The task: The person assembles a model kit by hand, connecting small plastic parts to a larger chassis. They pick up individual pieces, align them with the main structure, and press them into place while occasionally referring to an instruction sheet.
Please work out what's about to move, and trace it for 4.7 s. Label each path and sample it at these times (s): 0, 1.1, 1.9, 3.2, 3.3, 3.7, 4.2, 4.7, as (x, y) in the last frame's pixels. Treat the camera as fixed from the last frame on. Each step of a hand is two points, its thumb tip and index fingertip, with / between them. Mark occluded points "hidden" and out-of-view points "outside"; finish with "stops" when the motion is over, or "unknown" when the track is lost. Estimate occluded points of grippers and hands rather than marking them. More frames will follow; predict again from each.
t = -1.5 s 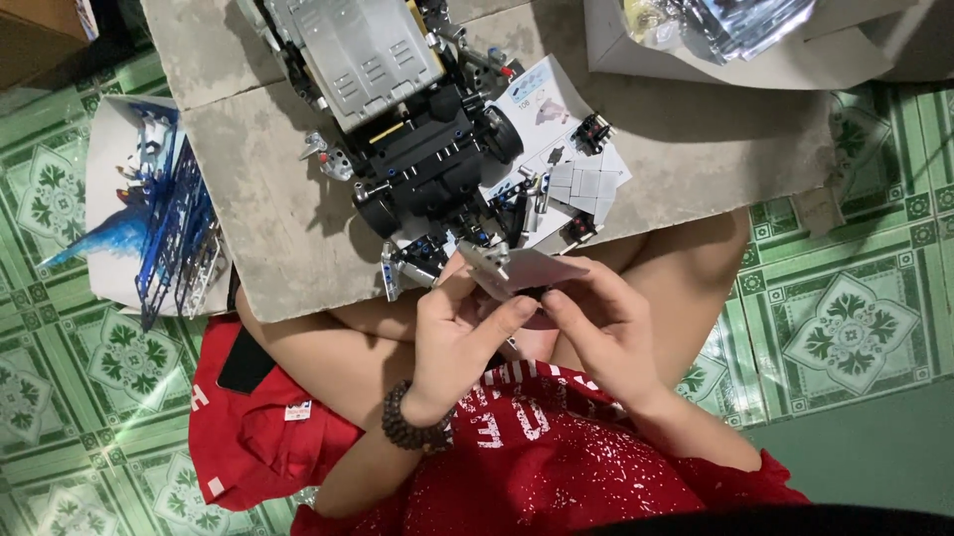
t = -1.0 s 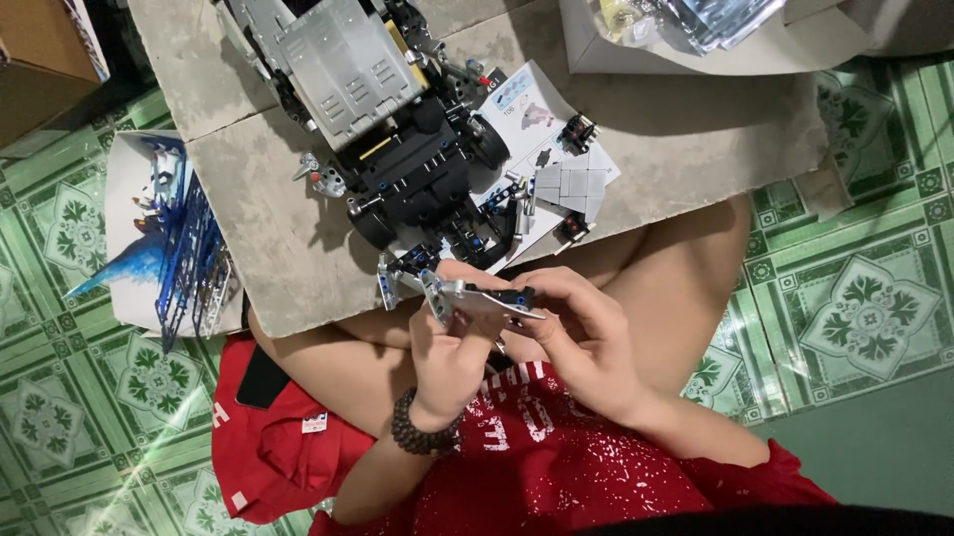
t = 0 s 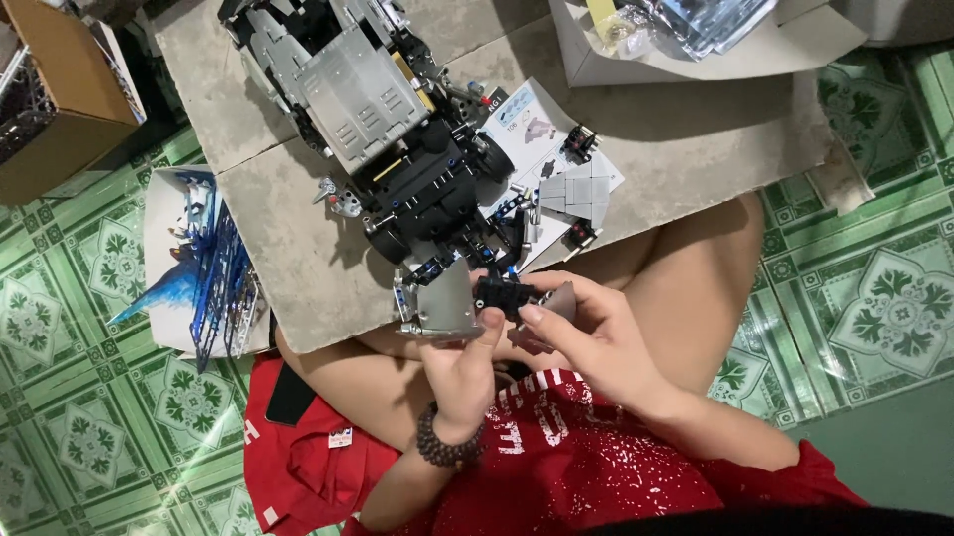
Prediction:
silver panel assembly with black frame and blue pin: (495, 299) (495, 320) (493, 327) (492, 334) (486, 333) (473, 326) (482, 325) (516, 412)
gray tiled trapezoid panel with white axles: (575, 192) (575, 192) (575, 192) (581, 196) (581, 194) (573, 195) (625, 223) (559, 302)
left hand: (503, 307)/(463, 270) (511, 324)/(472, 293) (479, 369)/(479, 320) (486, 353)/(490, 308) (477, 351)/(479, 308) (465, 344)/(465, 306) (475, 344)/(474, 309) (472, 423)/(490, 348)
right hand: (529, 316)/(520, 290) (531, 333)/(521, 313) (521, 341)/(520, 317) (598, 185)/(619, 193) (609, 181)/(621, 192) (569, 193)/(605, 163) (643, 208)/(662, 201) (559, 281)/(561, 260)

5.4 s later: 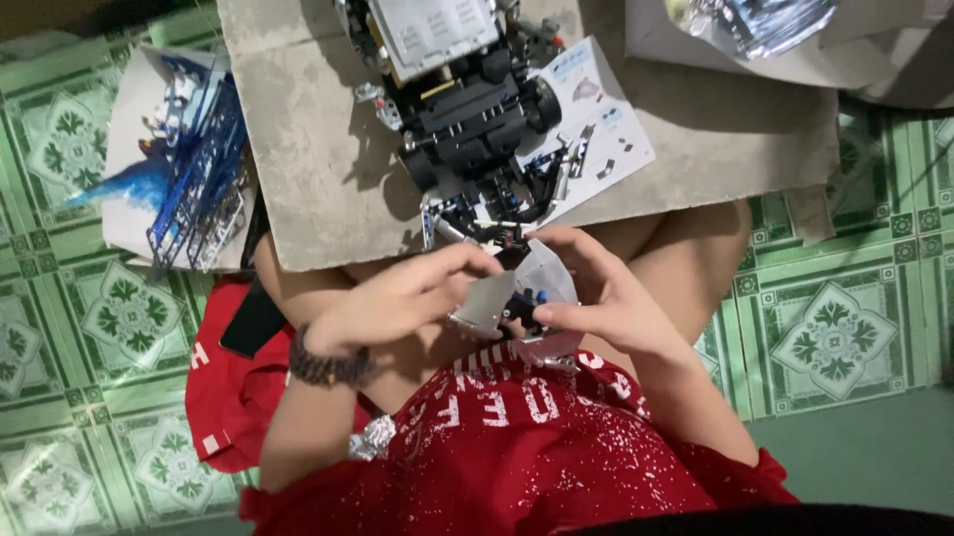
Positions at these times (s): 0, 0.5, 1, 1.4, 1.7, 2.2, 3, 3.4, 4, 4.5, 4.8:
silver panel assembly with black frame and blue pin: (510, 310) (514, 260) (511, 255) (509, 261) (511, 258) (515, 264) (510, 271) (510, 273) (496, 297) (536, 358) (539, 365)
gray tiled trapezoid panel with white axles: (546, 280) (557, 237) (587, 245) (563, 257) (567, 248) (563, 260) (542, 271) (540, 272) (541, 298) (584, 351) (580, 347)
left hand: (464, 284)/(494, 281) (517, 300)/(492, 263) (501, 291)/(469, 224) (502, 300)/(476, 228) (509, 305)/(482, 234) (501, 308)/(477, 234) (509, 301)/(505, 271) (497, 290)/(496, 257) (511, 302)/(507, 260) (519, 350)/(550, 340) (504, 367)/(544, 346)
right hand: (533, 328)/(531, 243) (531, 275)/(561, 198) (603, 240)/(616, 201) (579, 241)/(575, 217) (581, 233)/(576, 206) (573, 242)/(557, 214) (550, 271)/(554, 259) (550, 276)/(550, 256) (542, 312)/(548, 270) (601, 350)/(564, 348) (581, 349)/(582, 347)

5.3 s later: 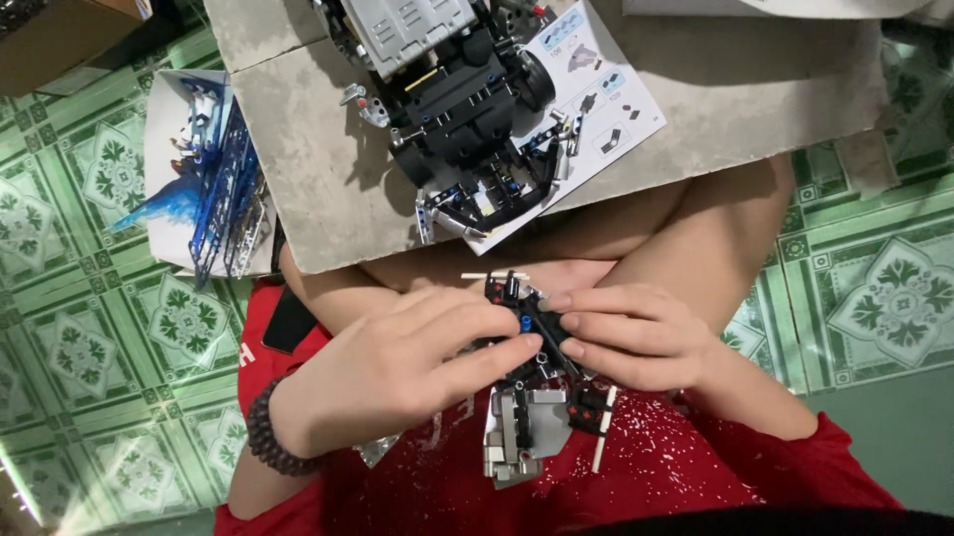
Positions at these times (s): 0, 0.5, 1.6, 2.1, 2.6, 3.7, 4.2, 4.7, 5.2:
silver panel assembly with black frame and blue pin: (525, 372) (537, 376) (510, 316) (514, 293) (525, 279) (522, 263) (530, 263) (534, 257) (541, 255)
gray tiled trapezoid panel with white axles: (555, 347) (561, 348) (537, 320) (539, 285) (550, 280) (547, 274) (552, 272) (555, 272) (560, 270)
left hand: (490, 376)/(528, 343) (499, 364)/(525, 345) (478, 320)/(509, 320) (489, 302)/(507, 280) (475, 334)/(483, 284) (511, 297)/(491, 284) (530, 300)/(487, 269) (487, 290)/(496, 282) (501, 291)/(506, 285)
right hand: (569, 342)/(570, 349) (570, 345)/(563, 339) (553, 325)/(549, 305) (557, 285)/(553, 266) (569, 276)/(567, 257) (563, 277)/(571, 250) (564, 272)/(574, 245) stops

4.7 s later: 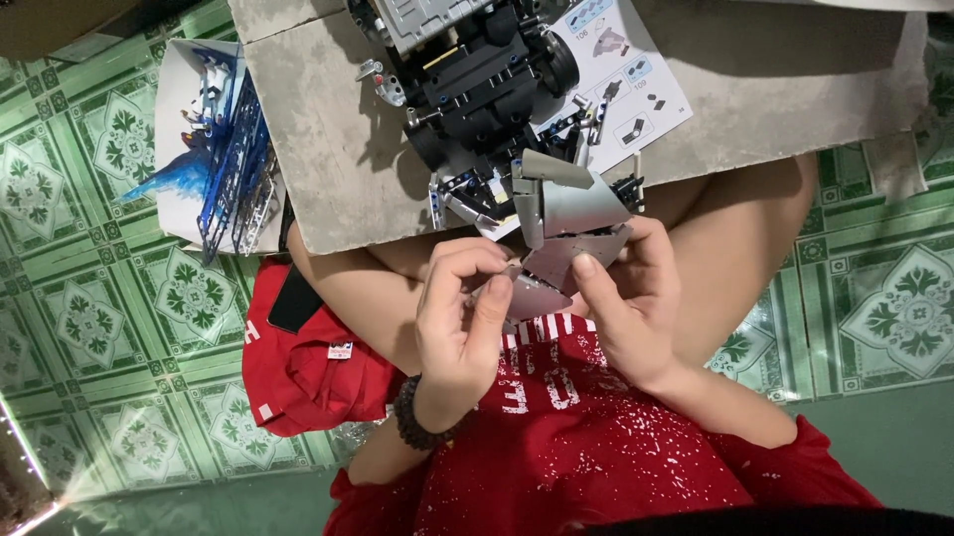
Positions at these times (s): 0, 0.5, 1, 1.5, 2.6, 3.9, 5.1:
silver panel assembly with black frame and blue pin: (552, 241) (558, 239) (554, 243) (539, 265) (554, 310) (516, 295) (516, 265)
gray tiled trapezoid panel with white axles: (572, 258) (578, 256) (575, 256) (572, 257) (586, 313) (542, 285) (541, 251)
left hand: (502, 273)/(511, 265) (516, 274)/(522, 268) (520, 271)/(525, 265) (534, 306)/(530, 266) (528, 325)/(538, 312) (554, 301)/(537, 265) (531, 276)/(512, 259)
right hand: (584, 256)/(599, 232) (586, 257)/(601, 228) (584, 261)/(600, 229) (566, 282)/(585, 249) (586, 325)/(575, 299) (576, 290)/(563, 288) (539, 284)/(538, 248)

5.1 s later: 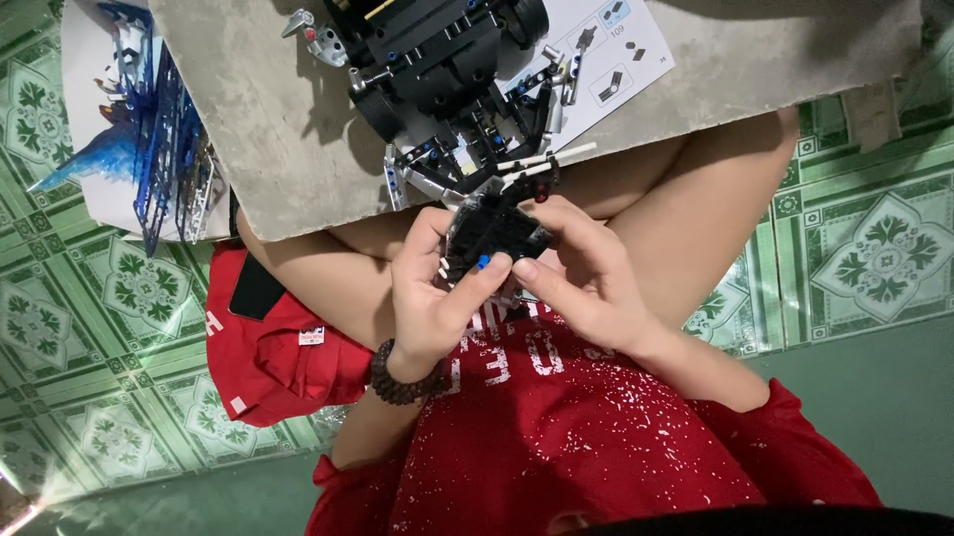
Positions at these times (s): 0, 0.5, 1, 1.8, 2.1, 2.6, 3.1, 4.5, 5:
silver panel assembly with black frame and blue pin: (487, 246) (489, 264) (496, 259) (494, 238) (508, 241) (513, 254) (505, 255) (506, 254) (458, 248)
gray tiled trapezoid panel with white axles: (514, 228) (519, 244) (525, 240) (517, 224) (528, 227) (535, 235) (527, 236) (526, 239) (477, 240)
left hand: (504, 256)/(483, 239) (497, 291)/(489, 234) (505, 273)/(495, 238) (496, 259)/(480, 205) (509, 264)/(492, 208) (534, 273)/(509, 222) (526, 273)/(499, 230) (520, 276)/(496, 227) (473, 264)/(450, 215)
right hand: (513, 265)/(511, 225) (516, 278)/(518, 239) (526, 266)/(520, 235) (550, 233)/(528, 222) (552, 230)/(537, 226) (544, 232)/(542, 233) (544, 240)/(543, 246) (552, 251)/(548, 234) (579, 263)/(573, 262)

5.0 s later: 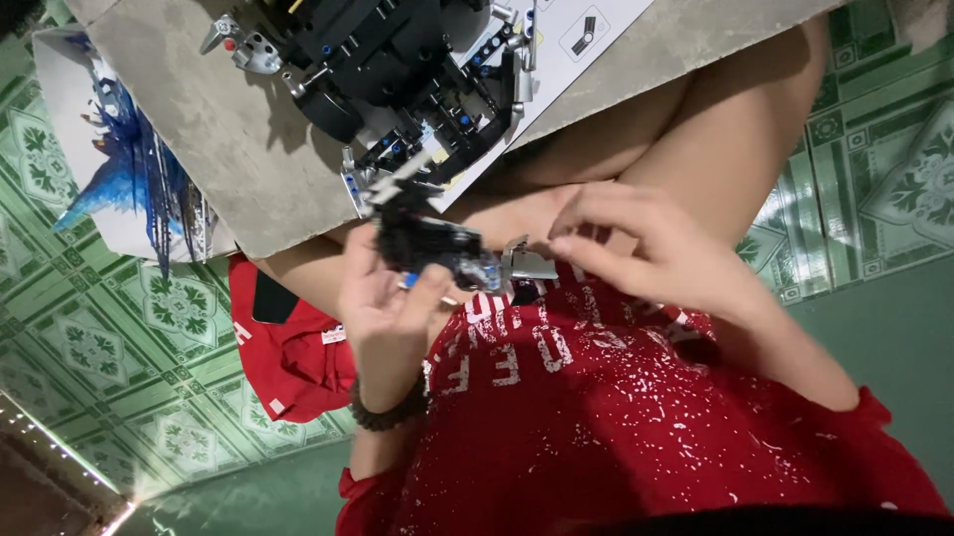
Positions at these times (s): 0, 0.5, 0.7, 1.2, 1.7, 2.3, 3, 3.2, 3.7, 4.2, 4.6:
silver panel assembly with black frame and blue pin: (425, 253) (413, 253) (421, 254) (430, 254) (444, 268) (449, 275) (458, 276) (463, 273) (438, 226) (430, 246) (438, 274)
gray tiled trapezoid panel with white axles: (444, 241) (431, 237) (439, 238) (451, 236) (464, 248) (478, 262) (492, 261) (497, 258) (467, 202) (457, 228) (461, 253)
small silver side panel with black connector: (529, 268) (515, 264) (526, 230) (543, 266) (552, 253) (545, 233) (552, 217) (557, 214) (542, 166) (591, 154) (580, 162)
left hand: (442, 269)/(412, 218) (424, 262)/(401, 227) (435, 268)/(413, 232) (440, 265)/(416, 214) (452, 282)/(428, 210) (458, 295)/(438, 218) (467, 291)/(451, 214) (476, 295)/(454, 212) (456, 249)/(408, 178) (446, 280)/(391, 190) (460, 300)/(408, 225)
right hand: (564, 249)/(560, 248) (520, 258)/(517, 242) (535, 230)/(510, 213) (594, 271)/(523, 239) (554, 286)/(553, 261) (539, 252)/(532, 210) (563, 207)/(565, 187) (572, 202)/(572, 186) (537, 195)/(547, 126) (592, 192)/(641, 35) (555, 232)/(529, 197)

